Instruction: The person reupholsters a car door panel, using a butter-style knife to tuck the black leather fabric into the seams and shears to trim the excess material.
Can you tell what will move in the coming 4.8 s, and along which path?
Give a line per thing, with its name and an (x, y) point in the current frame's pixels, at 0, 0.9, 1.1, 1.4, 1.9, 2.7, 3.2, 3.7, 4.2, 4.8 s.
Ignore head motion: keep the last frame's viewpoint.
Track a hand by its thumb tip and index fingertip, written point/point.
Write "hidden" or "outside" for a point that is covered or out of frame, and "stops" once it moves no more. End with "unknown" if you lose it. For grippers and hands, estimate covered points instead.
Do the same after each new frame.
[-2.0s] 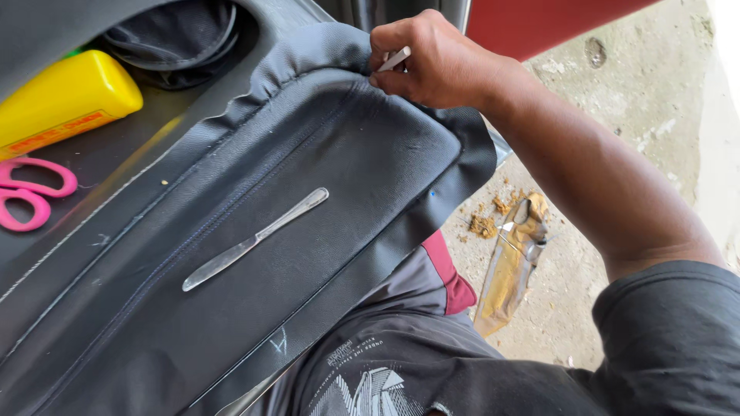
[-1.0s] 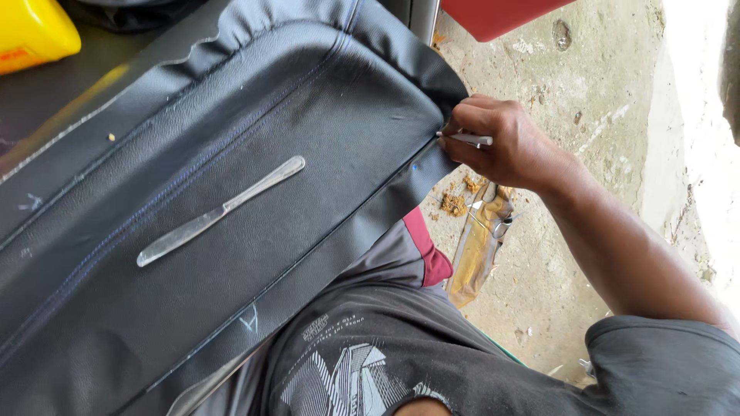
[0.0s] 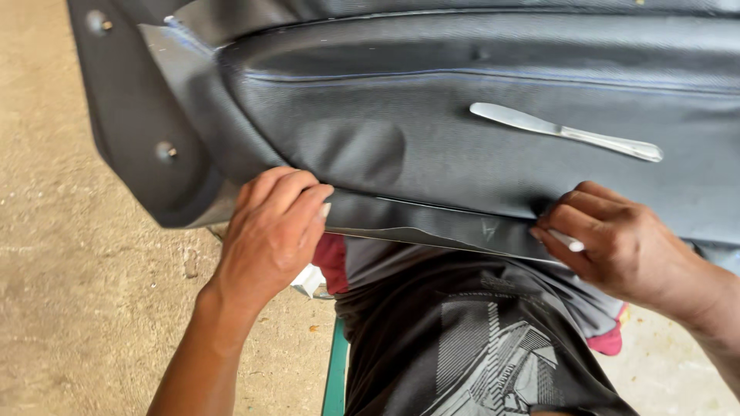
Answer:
white marking pen: (563, 239) (328, 209) (296, 189) (280, 173) (222, 89) (238, 111) (344, 218) (373, 212) (223, 94) (207, 44)
left hand: (325, 207)/(326, 187) (242, 176)/(257, 151) (224, 163)/(243, 135) (212, 146)/(227, 117) (213, 131)/(220, 104) (201, 124)/(197, 91) (189, 113)/(194, 86) (188, 110)/(192, 82) (193, 117)/(190, 84) (201, 113)/(190, 83)
right hand: (540, 243)/(547, 230) (314, 217)/(312, 206) (288, 204)/(288, 192) (268, 189)/(271, 179) (219, 108)/(224, 99) (223, 127)/(232, 118) (321, 227)/(323, 218) (353, 230)/(350, 221) (217, 124)/(225, 110) (209, 84)/(212, 70)

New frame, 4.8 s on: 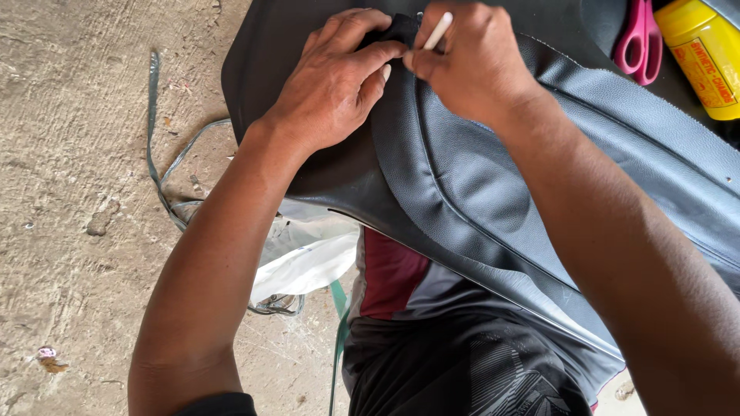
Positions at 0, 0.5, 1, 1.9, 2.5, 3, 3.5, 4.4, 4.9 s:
white marking pen: (437, 32) (483, 218) outside outside (689, 392) (682, 339) (688, 389) outside outside
left hand: (383, 77)/(398, 50) (382, 70)/(400, 55) (428, 167)/(451, 151) outside/(618, 399) (665, 413)/(695, 393) (651, 405)/(686, 380) (648, 406)/(684, 371) stops
right hand: (408, 59)/(423, 51) (461, 215)/(464, 207) (698, 388)/(694, 381) outside (721, 410)/(735, 409) (720, 363)/(732, 369) (699, 402)/outside outside (701, 413)/outside

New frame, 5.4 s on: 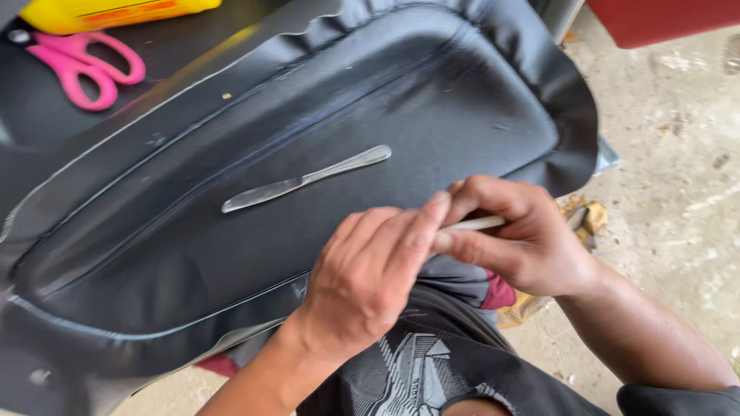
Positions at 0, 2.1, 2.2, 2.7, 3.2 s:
white marking pen: (474, 224) (218, 174) stops
metal butter knife: (305, 179) hidden hidden (527, 118) (473, 151)
left hand: (427, 250)/(436, 193) (50, 341)/(35, 334) (29, 373)/(19, 368) (76, 371)/(66, 372) (75, 368)/(70, 367)
right hand: (445, 244)/(444, 233) (525, 144)/(538, 140) (526, 144)/(539, 141) (526, 161)/(541, 159) (483, 169)/(503, 162)

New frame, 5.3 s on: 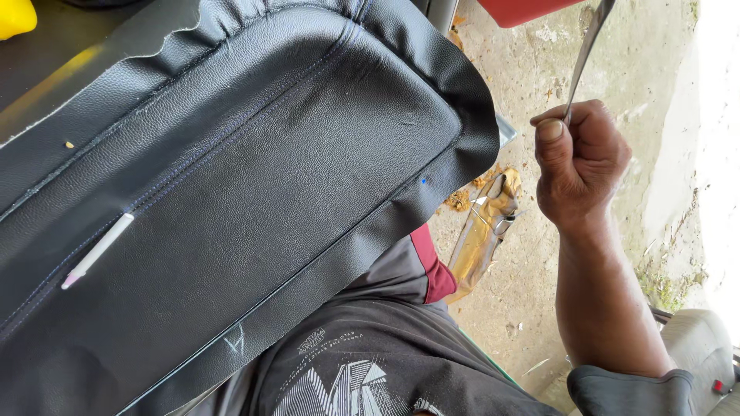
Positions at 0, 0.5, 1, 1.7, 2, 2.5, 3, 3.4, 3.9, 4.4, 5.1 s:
metal butter knife: (575, 87) (569, 90) (494, 123) (225, 161) (159, 202) stops
pink-handled scissors: hidden hidden outside outside outside outside outside (277, 192) (502, 264) (445, 291) (426, 296)
black leather cover piece: (202, 208) (202, 208) (202, 208) (202, 208) (202, 208) (202, 208) (202, 208) (202, 208) (173, 241) (183, 241) (183, 244)
right hand: (551, 121)/(541, 133) (552, 123)/(541, 133) (491, 148)/(496, 142) (257, 149)/(261, 135) (188, 143)/(187, 136) outside outside (394, 235)/(382, 216) (520, 318)/(495, 295) (482, 307)/(456, 273) (462, 320)/(430, 278)

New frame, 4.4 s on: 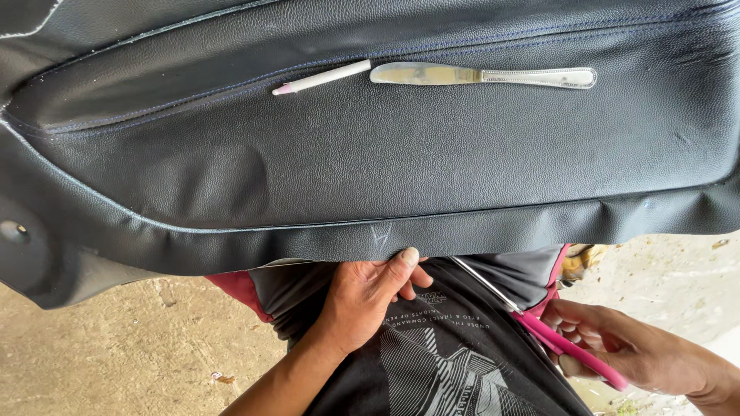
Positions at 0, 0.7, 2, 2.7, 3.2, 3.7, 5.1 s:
pink-handled scissors: (530, 321) (518, 314) (509, 314) (509, 314) (520, 309) (515, 306) (539, 298)
black leather cover piece: (370, 133) (368, 136) (367, 139) (368, 139) (376, 134) (377, 135) (388, 136)
left hand: (411, 255)/(424, 265) (408, 259)/(422, 270) (406, 267)/(419, 270) (407, 268)/(419, 273) (369, 254)/(396, 266) (333, 250)/(358, 267) (249, 259)/(280, 268)
right hand: (571, 356)/(549, 312) (557, 356)/(529, 301) (540, 368)/(526, 328) (535, 363)/(522, 324) (545, 349)/(531, 296) (542, 350)/(521, 302) (553, 336)/(543, 304)

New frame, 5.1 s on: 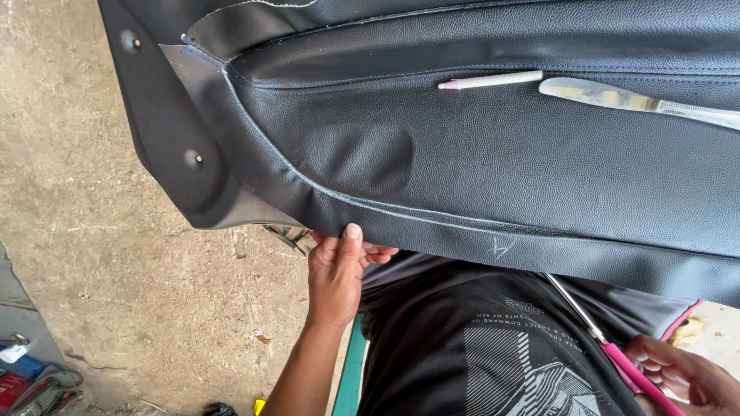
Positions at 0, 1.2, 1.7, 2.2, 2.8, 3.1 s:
pink-handled scissors: (610, 349) (589, 347) (596, 345) (616, 355) outside outside
black leather cover piece: (509, 144) (496, 140) (506, 134) (509, 136) (526, 140) (521, 135)
left hand: (352, 227)/(375, 243) (477, 265)/(486, 273) (512, 270)/(517, 280) (532, 273)/(537, 285) (605, 273)/(606, 293) (604, 281)/(606, 295)
right hand: (621, 391)/(613, 356) (604, 405)/(597, 370) (619, 405)/(604, 367) outside/(623, 383) (704, 323)/(728, 313) (710, 324)/(735, 313)

